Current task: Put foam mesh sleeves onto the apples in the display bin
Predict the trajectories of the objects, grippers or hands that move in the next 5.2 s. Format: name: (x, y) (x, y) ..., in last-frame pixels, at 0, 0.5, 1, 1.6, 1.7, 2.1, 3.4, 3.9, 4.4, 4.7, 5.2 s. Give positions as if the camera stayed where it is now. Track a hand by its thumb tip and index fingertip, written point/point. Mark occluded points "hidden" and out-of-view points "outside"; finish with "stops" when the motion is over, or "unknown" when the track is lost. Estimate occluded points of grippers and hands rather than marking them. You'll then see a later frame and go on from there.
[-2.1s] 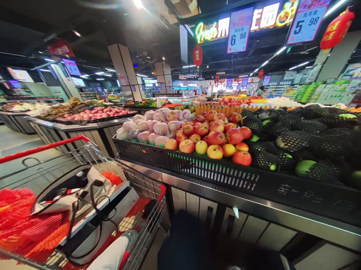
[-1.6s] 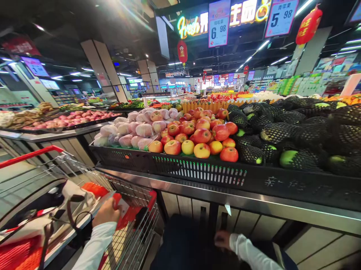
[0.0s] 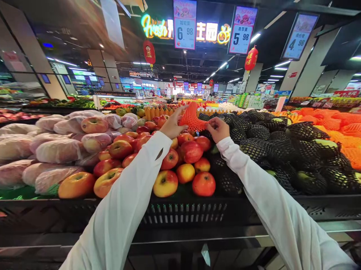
orange foam mesh sleeve: (193, 119) (198, 119) (211, 145) (210, 150) (207, 152) (203, 148) (198, 138) (195, 128) (200, 127) (197, 125) (193, 130)
red-yellow apple: hidden hidden hidden hidden hidden (195, 125) (190, 120) (189, 119) (189, 126) (188, 123) (190, 126)
left hand: (193, 129)/(191, 107) (193, 133)/(195, 129) (194, 140)/(194, 135) stops
right hand: (205, 124)/(207, 125) (208, 115)/(206, 121) (199, 132)/(210, 137) (196, 142)/(204, 144) (196, 138)/(204, 140) (191, 134)/(197, 114) (196, 129)/(199, 125) (202, 121)/(201, 121) (213, 113)/(202, 118) (211, 121)/(201, 119) (196, 144)/(191, 117)

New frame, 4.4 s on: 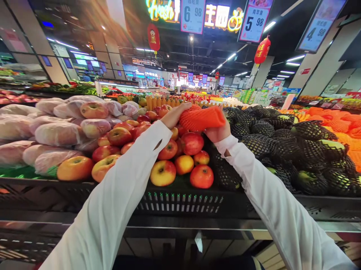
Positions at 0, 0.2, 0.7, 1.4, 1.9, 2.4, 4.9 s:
orange foam mesh sleeve: (202, 119) (199, 116) (194, 121) (199, 123) (203, 125) (205, 122) (204, 120)
left hand: (193, 99)/(195, 113) (190, 95)/(195, 109) (193, 96)/(196, 113) (195, 100)/(196, 112) (199, 118)/(197, 112) (201, 123)/(198, 112) (196, 111)/(193, 116)
right hand: (217, 104)/(205, 109) (215, 111)/(204, 110) (197, 136)/(194, 107) (194, 126)/(197, 107) (203, 117)/(207, 109) (201, 120)/(202, 112) (223, 103)/(209, 109)

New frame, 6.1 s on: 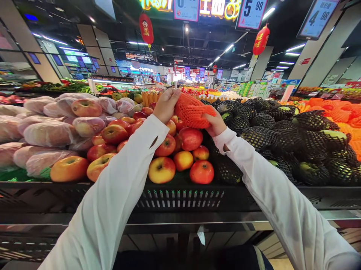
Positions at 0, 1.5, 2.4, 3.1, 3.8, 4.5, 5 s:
orange foam mesh sleeve: (193, 112) (205, 106) (195, 107) (197, 111) (190, 97) (200, 101) (203, 106)
red-yellow apple: (192, 111) (203, 107) (197, 107) (197, 111) (190, 96) (200, 104) (203, 107)
right hand: (196, 113)/(202, 109) (212, 97)/(200, 101) (212, 98)/(212, 105) (210, 100)/(211, 106) (197, 113)/(195, 109) (194, 118)/(205, 107) (191, 121)/(203, 100)

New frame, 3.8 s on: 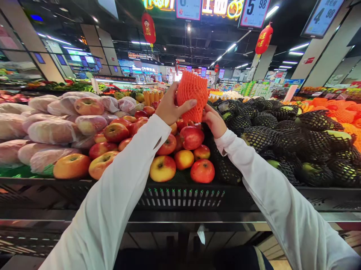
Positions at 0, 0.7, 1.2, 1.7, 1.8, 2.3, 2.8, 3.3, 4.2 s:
orange foam mesh sleeve: (192, 96) (202, 100) (204, 105) (204, 107) (203, 106) (190, 98) (213, 104) (206, 117) (207, 104)
red-yellow apple: (191, 94) (202, 103) (204, 106) (204, 107) (205, 107) (191, 99) (212, 104) (206, 118) (206, 105)
left hand: (196, 104)/(191, 88) (202, 120)/(197, 101) (191, 113)/(193, 102) (194, 99)/(193, 103) (195, 98)/(196, 104) (191, 94)/(190, 93) (200, 110)/(196, 99) (199, 134)/(197, 130) (195, 111)/(190, 110)
right hand: (199, 112)/(196, 107) (195, 117)/(206, 106) (192, 120)/(205, 99) (194, 117)/(207, 93) (195, 115)/(207, 91) (191, 120)/(204, 89) (202, 110)/(217, 98) (197, 124)/(207, 116) (200, 113)/(214, 99)

